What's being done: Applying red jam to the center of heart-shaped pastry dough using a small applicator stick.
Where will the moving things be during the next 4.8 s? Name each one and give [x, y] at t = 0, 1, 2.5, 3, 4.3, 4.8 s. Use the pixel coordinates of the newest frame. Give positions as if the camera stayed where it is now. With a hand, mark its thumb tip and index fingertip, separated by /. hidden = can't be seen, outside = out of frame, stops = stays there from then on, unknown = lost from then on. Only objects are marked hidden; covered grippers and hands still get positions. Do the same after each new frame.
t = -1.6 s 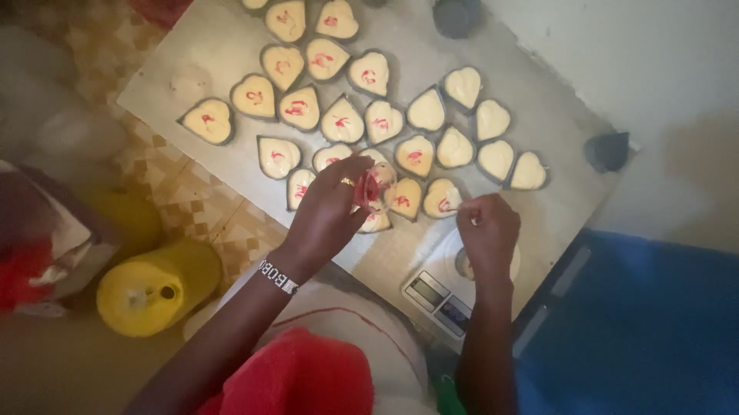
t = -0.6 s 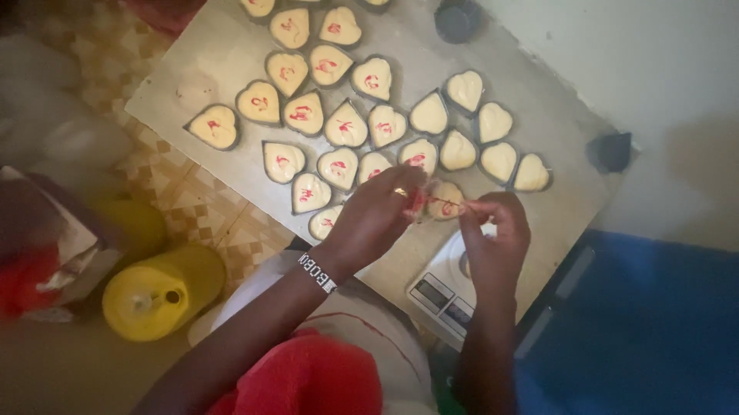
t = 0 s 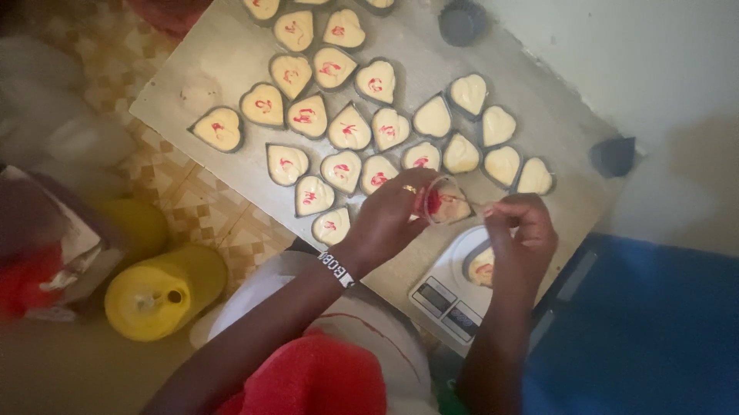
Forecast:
small clear cup of red jam: [440, 201] [400, 192] [388, 184] [394, 187] hidden hidden
thin applicator stick: [466, 202] [472, 160] [467, 161] [472, 161] hidden hidden
left hand: [437, 216]/[440, 176] [398, 208]/[398, 170] [390, 202]/[384, 164] [395, 205]/[393, 164] unknown
right hand: [488, 208]/[493, 207] [488, 164]/[489, 165] stops

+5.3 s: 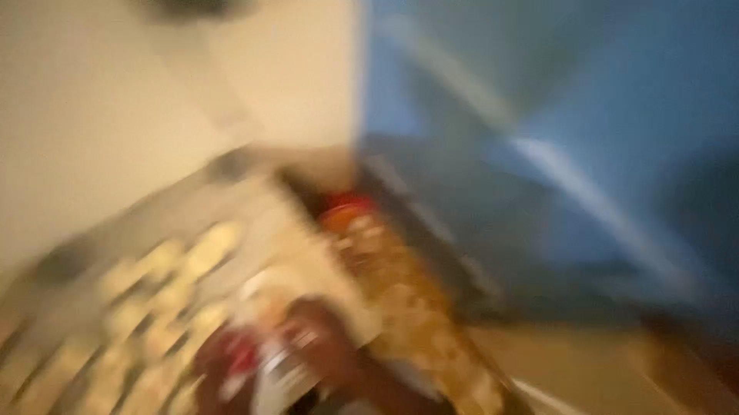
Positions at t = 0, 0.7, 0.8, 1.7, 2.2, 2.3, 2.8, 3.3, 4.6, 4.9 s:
small clear cup of red jam: hidden [288, 283] [277, 277] [232, 289] [234, 287] [236, 285] [233, 288] [225, 290] [239, 276] [239, 275]
thin applicator stick: hidden [313, 285] [304, 273] [304, 194] [305, 191] [303, 194] [305, 193] [301, 198] [306, 193] [305, 189]
right hand: [283, 344]/[280, 350] [325, 286]/[326, 286] [316, 273]/[317, 272] [319, 187]/[325, 197] [317, 185]/[320, 193] [317, 189]/[319, 197] [313, 188]/[321, 195] [302, 190]/[313, 195] [310, 188]/[317, 192] [312, 182]/[320, 189]

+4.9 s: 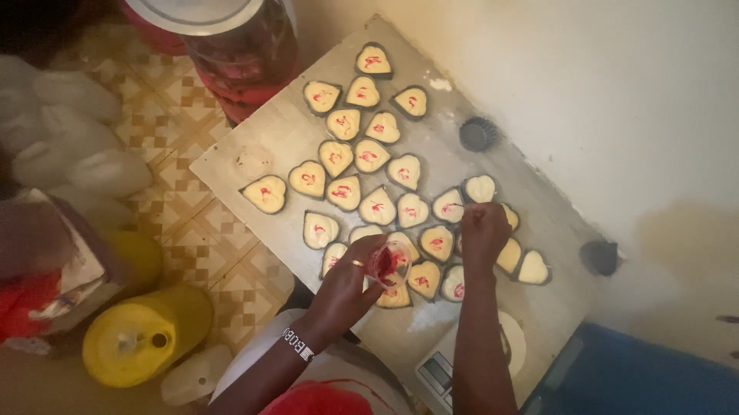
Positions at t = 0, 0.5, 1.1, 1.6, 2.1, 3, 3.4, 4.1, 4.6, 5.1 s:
small clear cup of red jam: [390, 264] [414, 255] [456, 261] [421, 246] [392, 242] [386, 246] [381, 240] [387, 238] [399, 243] [451, 250]
thin applicator stick: [458, 206] [463, 262] [484, 271] [509, 197] [492, 193] [488, 196] [488, 195] [490, 194] [504, 201] [472, 250]
left hand: [387, 282]/[385, 241] [414, 270]/[415, 235] [452, 276]/[462, 239] [420, 266]/[417, 230] [393, 257]/[388, 221] [386, 262]/[382, 222] [381, 255]/[376, 217] [385, 254]/[380, 212] [399, 258]/[396, 222] [440, 260]/[447, 236]
right hand: [472, 208]/[471, 219] [482, 258]/[487, 262] [494, 277]/[500, 277] [530, 205]/[530, 208] [508, 198]/[508, 202] [503, 200]/[500, 209] [506, 198]/[502, 207] [506, 198]/[504, 205] [521, 206]/[520, 211] [481, 258]/[486, 257]

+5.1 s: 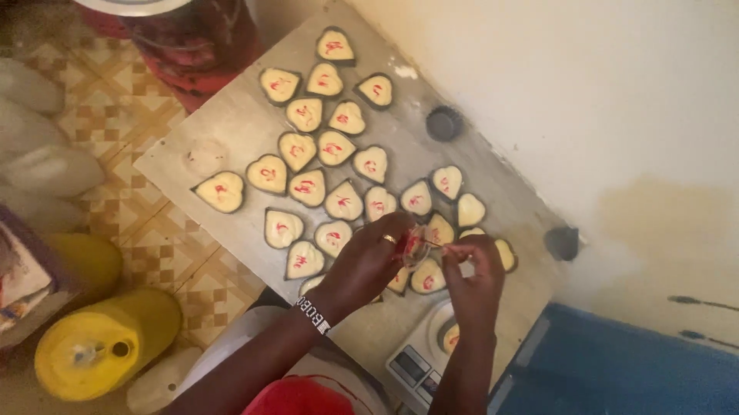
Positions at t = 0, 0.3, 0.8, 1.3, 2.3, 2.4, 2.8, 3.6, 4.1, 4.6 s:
small clear cup of red jam: [415, 246] [428, 255] [429, 259] [434, 258] [405, 268] [402, 269] [405, 264] stops
thin applicator stick: [435, 244] [436, 267] [477, 268] [442, 261] [485, 212] [480, 212] stops
left hand: [404, 256]/[410, 231] [410, 265]/[428, 252] [415, 264]/[428, 244] [419, 265]/[435, 233] [398, 289]/[401, 246] [396, 287]/[400, 244] [399, 280]/[402, 239] stops
right hand: [445, 252]/[450, 250] [451, 272]/[452, 274] [491, 269]/[495, 273] [450, 266]/[453, 266] [500, 221]/[504, 220] [496, 220]/[499, 220] [493, 228]/[492, 231] [491, 221]/[489, 230] [499, 217]/[491, 230] [490, 223]/[491, 227]

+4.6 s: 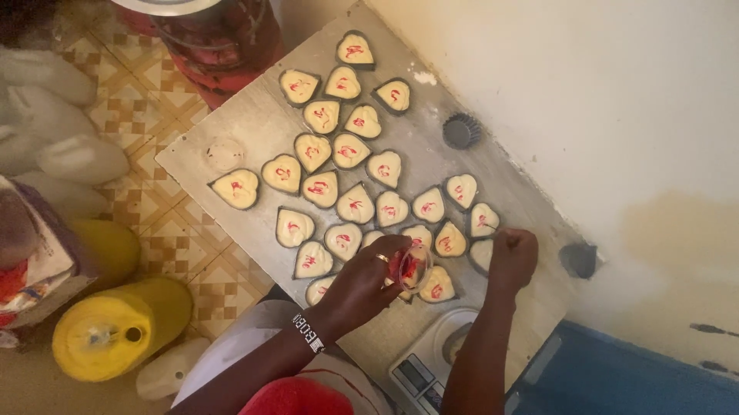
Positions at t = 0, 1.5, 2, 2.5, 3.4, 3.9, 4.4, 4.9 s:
small clear cup of red jam: [411, 266] [463, 295] [431, 285] [415, 281] [407, 288] [408, 288] [408, 281] [413, 282]
thin applicator stick: [490, 227] [477, 303] [496, 263] [492, 258] [496, 268] [494, 263] [489, 261] [493, 266]
left hand: [404, 283]/[409, 241] [453, 303]/[463, 296] [421, 300]/[433, 263] [407, 297]/[409, 267] [400, 302]/[401, 270] [403, 302]/[407, 270] [400, 296]/[409, 256] [405, 297]/[411, 257]
right hand: [501, 234]/[503, 238] [491, 315]/[493, 319] [513, 271]/[513, 275] [505, 267]/[507, 269] [515, 279]/[510, 282] [513, 274]/[507, 279] [505, 266]/[502, 272] [507, 272]/[507, 279]

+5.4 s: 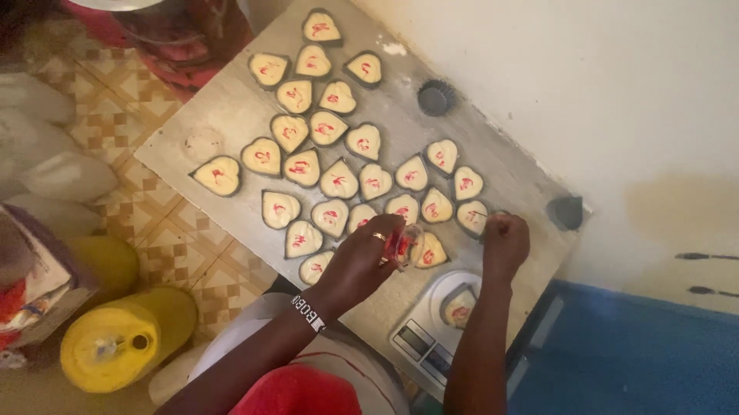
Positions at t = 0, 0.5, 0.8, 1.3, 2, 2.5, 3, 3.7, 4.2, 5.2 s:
small clear cup of red jam: [404, 246] [430, 249] [461, 272] [475, 277] [459, 264] [448, 255] [444, 258] [435, 257] [437, 253] [420, 253]
thin applicator stick: [480, 214] [495, 254] [474, 273] [530, 280] [513, 235] [522, 232] [505, 230] [509, 232] stops
left hand: [398, 262]/[402, 221] [423, 264]/[430, 236] [455, 285]/[463, 254] [471, 297]/[476, 263] [458, 285]/[461, 241] [447, 277]/[450, 233] [444, 281]/[446, 237] [431, 276]/[434, 234] [434, 273]/[437, 235] [417, 275]/[420, 230]
right hand: [490, 221]/[489, 229] [504, 257]/[508, 258] [481, 283]/[486, 280] [551, 291]/[557, 295] [532, 246]/[532, 248] [536, 243]/[535, 245] [522, 238]/[518, 244] [521, 235]/[521, 243] [523, 238]/[527, 243] [520, 236]/[521, 240]

